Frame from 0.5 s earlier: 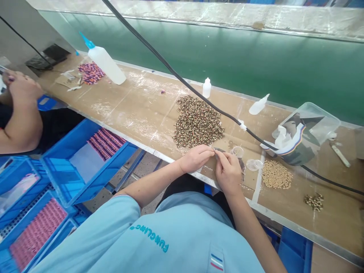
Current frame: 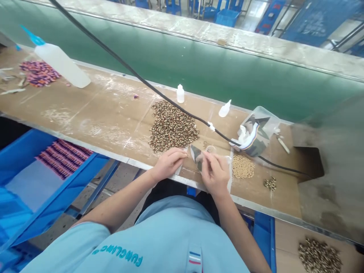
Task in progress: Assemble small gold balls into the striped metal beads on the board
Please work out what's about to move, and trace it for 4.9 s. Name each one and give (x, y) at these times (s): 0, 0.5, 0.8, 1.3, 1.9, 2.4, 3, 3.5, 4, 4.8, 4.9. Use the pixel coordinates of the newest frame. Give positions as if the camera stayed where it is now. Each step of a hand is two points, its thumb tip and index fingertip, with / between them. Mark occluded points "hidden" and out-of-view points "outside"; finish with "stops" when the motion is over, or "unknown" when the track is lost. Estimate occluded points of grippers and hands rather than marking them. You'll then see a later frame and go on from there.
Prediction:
camouflage cloth with striped trim: (252, 140) (252, 140) (259, 142) (259, 141) (256, 142) (258, 147) (256, 147) (257, 148) (254, 141) stops
striped metal bead: (188, 155) (234, 154) hidden hidden hidden hidden hidden hidden (249, 150) (232, 184) (231, 187)
thin applicator needle: (200, 152) (265, 134) hidden hidden hidden hidden hidden hidden hidden hidden hidden
left hand: (184, 158)/(188, 158) (228, 160)/(232, 161) (244, 155)/(247, 158) (259, 147)/(258, 149) (254, 147)/(258, 149) (256, 149)/(260, 151) (255, 151)/(258, 153) (255, 150)/(256, 152) (252, 154)/(243, 149) (236, 188)/(228, 182) (234, 190)/(227, 185)
right hand: (208, 159)/(205, 150) (267, 143)/(275, 139) (270, 140)/(277, 132) (264, 150)/(264, 136) (265, 150)/(256, 140) (261, 150)/(257, 141) (260, 152)/(256, 144) (261, 151)/(256, 145) (271, 137)/(272, 125) (231, 187)/(231, 182) (230, 190)/(229, 186)

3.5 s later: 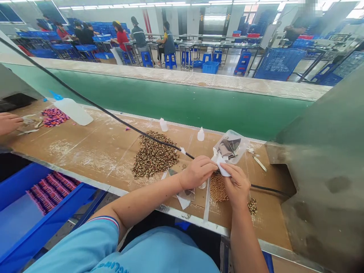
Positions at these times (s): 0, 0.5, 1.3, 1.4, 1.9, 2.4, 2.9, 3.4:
striped metal bead: hidden (207, 170) (195, 206) (195, 209) (191, 213) (237, 216) hidden hidden
left hand: (214, 170)/(217, 172) (207, 174)/(203, 170) (195, 209)/(193, 205) (193, 212)/(192, 207) (188, 215)/(189, 215) (158, 193)/(158, 188) (152, 188)/(152, 184) (155, 187)/(155, 184)
right hand: (225, 171)/(219, 165) (234, 157)/(234, 146) (196, 210)/(196, 204) (196, 213)/(194, 208) (194, 218)/(190, 216) (234, 215)/(238, 215) (239, 212)/(241, 216) (249, 219)/(250, 223)

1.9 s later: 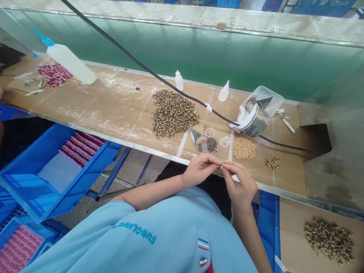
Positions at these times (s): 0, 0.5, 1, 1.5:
striped metal bead: (222, 164) (261, 170) hidden hidden
left hand: (220, 165)/(219, 166) (184, 148)/(184, 144) (177, 145)/(176, 141) (179, 144)/(179, 142)
right hand: (224, 169)/(222, 166) (259, 169)/(261, 169) (262, 168)/(266, 170) (276, 172)/(275, 176)

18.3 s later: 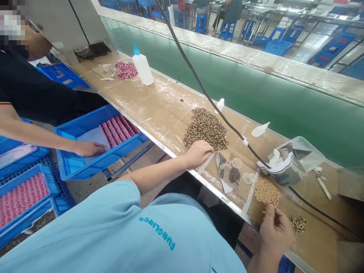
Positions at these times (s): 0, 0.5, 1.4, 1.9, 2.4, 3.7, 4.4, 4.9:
striped metal bead: hidden hidden (237, 172) (237, 175) (236, 177) (239, 183) stops
left hand: (212, 153)/(212, 154) (212, 146)/(211, 149) (238, 172)/(235, 169) (238, 178)/(235, 174) (237, 181)/(234, 175) (240, 184)/(238, 184) stops

